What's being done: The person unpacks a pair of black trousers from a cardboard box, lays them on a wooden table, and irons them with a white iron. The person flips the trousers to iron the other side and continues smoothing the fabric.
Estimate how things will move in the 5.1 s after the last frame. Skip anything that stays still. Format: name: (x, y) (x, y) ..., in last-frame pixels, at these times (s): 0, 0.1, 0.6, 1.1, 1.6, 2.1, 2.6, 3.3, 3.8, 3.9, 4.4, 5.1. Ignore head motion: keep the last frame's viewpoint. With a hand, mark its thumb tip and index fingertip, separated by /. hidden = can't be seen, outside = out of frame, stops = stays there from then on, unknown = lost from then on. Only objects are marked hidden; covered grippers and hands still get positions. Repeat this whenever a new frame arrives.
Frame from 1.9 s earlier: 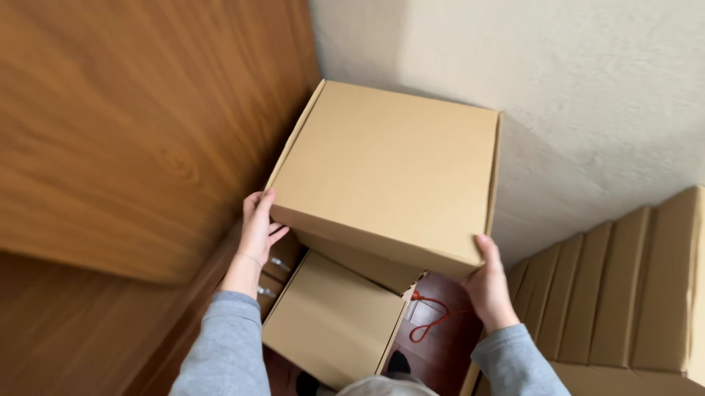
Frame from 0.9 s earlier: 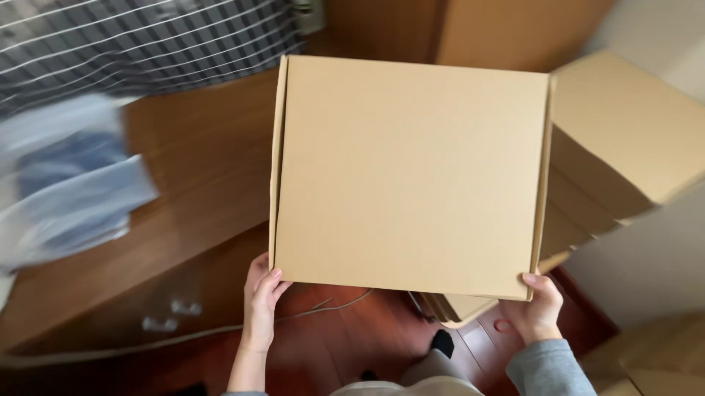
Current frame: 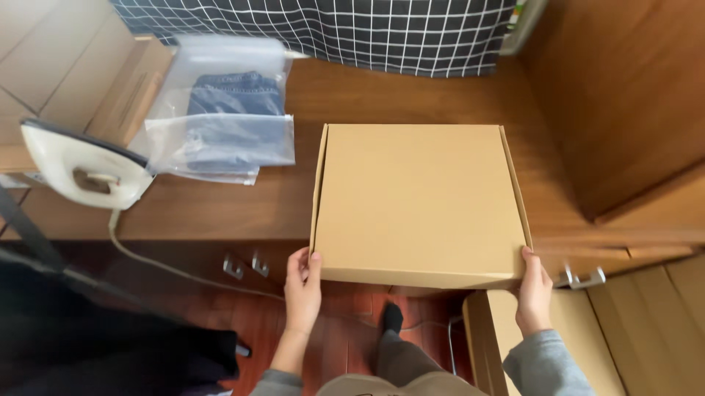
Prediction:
cardboard mailer box: (416, 204) (416, 187) (405, 144) (407, 151) (414, 156) (404, 128) (406, 116) (430, 115) stops
jeans in a clear zip bag: (226, 126) (226, 126) (226, 126) (226, 126) (226, 126) (226, 126) (226, 126) (226, 126) (237, 126) (234, 122) (234, 69) (414, 96)
left hand: (315, 257)/(312, 251) (320, 236)/(316, 230) (323, 179)/(322, 188) (328, 152)/(320, 185) (330, 153)/(338, 175) outside outside (207, 136)/(175, 121) (190, 134)/(171, 136) (188, 133)/(175, 132) (171, 101)/(169, 93) (361, 122)/(355, 125)
right hand: (526, 252)/(519, 250) (521, 225)/(519, 256) (501, 154)/(498, 174) (497, 147)/(490, 158) (505, 148)/(488, 156) (510, 190)/(498, 178) (508, 172)/(516, 165) (274, 120)/(277, 90) (273, 123)/(286, 125) (274, 118)/(283, 120) (316, 84)/(321, 83) (492, 127)/(493, 127)

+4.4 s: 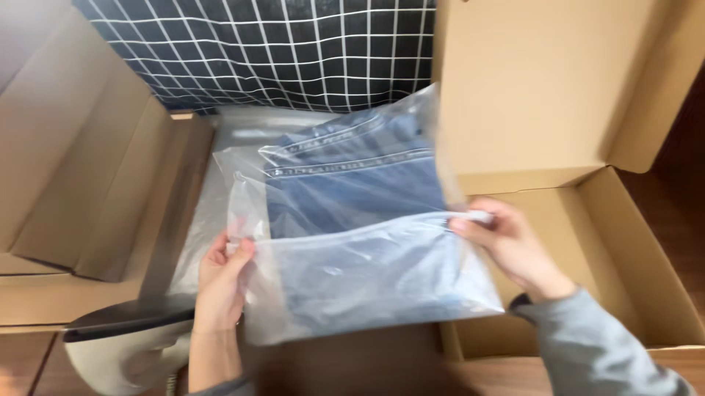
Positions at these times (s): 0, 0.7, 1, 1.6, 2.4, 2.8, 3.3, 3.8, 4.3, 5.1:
cardboard mailer box: (562, 209) (562, 209) (562, 209) (537, 192) (527, 200) (554, 248) (561, 263) (531, 257) (666, 244) (635, 184)
jeans in a clear zip bag: (358, 225) (633, 260) (611, 250) (649, 229) (649, 229) hidden hidden hidden hidden hidden
left hand: (251, 241)/(243, 222) (502, 262)/(490, 262) (490, 248)/(478, 246) (460, 128)/(425, 116) (432, 192)/(425, 187) (464, 287)/(467, 274) (470, 313)/(445, 301) (462, 305)/(432, 282) (626, 338)/(518, 249) (507, 194)/(488, 155)
right hand: (453, 225)/(462, 226) (673, 267)/(676, 269) (630, 259)/(636, 251) (668, 266)/(670, 239) (653, 265)/(649, 251) outside/(691, 263) outside (674, 299)/(644, 293) outside outside

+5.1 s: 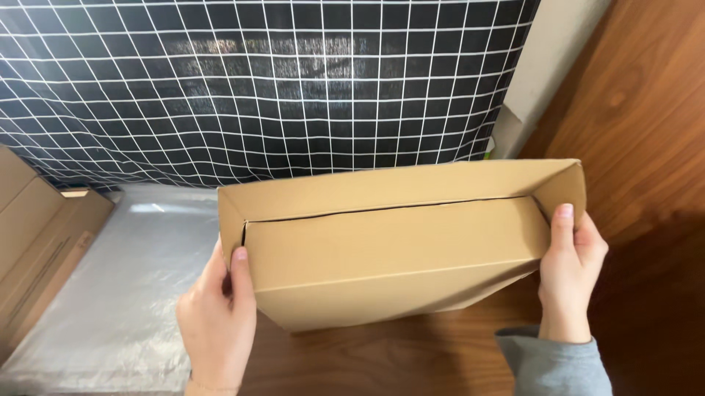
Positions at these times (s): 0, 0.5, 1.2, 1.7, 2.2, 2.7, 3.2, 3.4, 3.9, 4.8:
cardboard mailer box: (397, 247) (384, 229) (385, 252) (390, 373) outside outside outside outside outside outside
left hand: (236, 259)/(234, 225) (239, 229)/(245, 218) (250, 255)/(254, 239) (232, 350)/(251, 308) outside/(245, 378) outside outside outside outside outside
right hand: (568, 206)/(559, 231) (536, 171)/(526, 197) (536, 218)/(521, 216) outside/(550, 343) outside outside outside outside outside outside

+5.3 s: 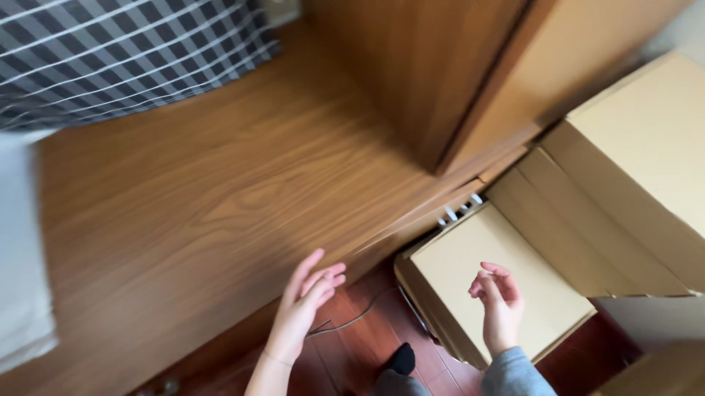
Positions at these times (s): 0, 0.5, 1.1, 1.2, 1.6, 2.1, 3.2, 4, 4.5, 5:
left hand: (329, 275)/(323, 251) outside outside outside unknown
right hand: (484, 274)/(483, 267) (370, 308)/(368, 301) outside outside outside unknown

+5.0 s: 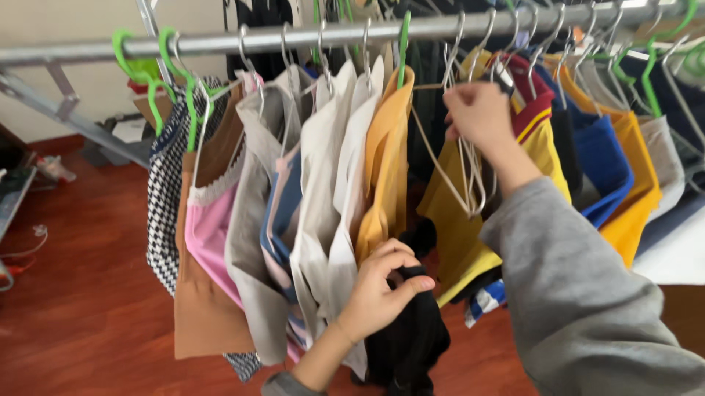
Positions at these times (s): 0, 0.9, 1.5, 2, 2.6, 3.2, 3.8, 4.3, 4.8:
black trousers: (410, 330) (507, 366) outside outside outside outside outside outside outside
silver wire hanger: (457, 148) (549, 171) hidden hidden hidden hidden hidden hidden hidden
left hand: (432, 280)/(420, 277) (624, 355)/(590, 338) outside outside outside outside outside outside unknown
right hand: (452, 94)/(445, 97) (683, 375)/(693, 369) outside outside outside outside outside outside outside

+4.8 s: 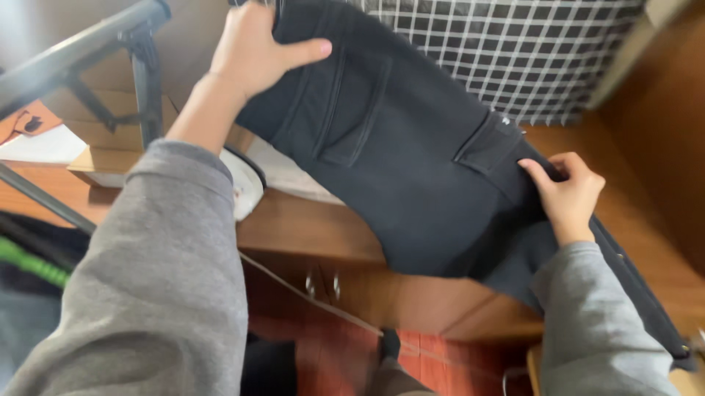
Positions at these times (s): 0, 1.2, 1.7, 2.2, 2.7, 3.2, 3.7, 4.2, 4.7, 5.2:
black trousers: (430, 171) (382, 194) (384, 207) (401, 202) (414, 199) (421, 183) stops
white iron: (245, 185) (245, 185) (245, 185) (245, 185) (245, 185) (245, 185) (218, 200) (240, 170) (286, 101) (286, 100)
right hand: (522, 162)/(545, 171) (424, 168)/(439, 169) (521, 274)/(531, 266) (543, 200)/(552, 196) (563, 184)/(574, 173) (559, 192)/(562, 177) (434, 180)/(435, 163) (428, 186)/(427, 175) (287, 151)/(293, 144) (290, 107)/(289, 104)

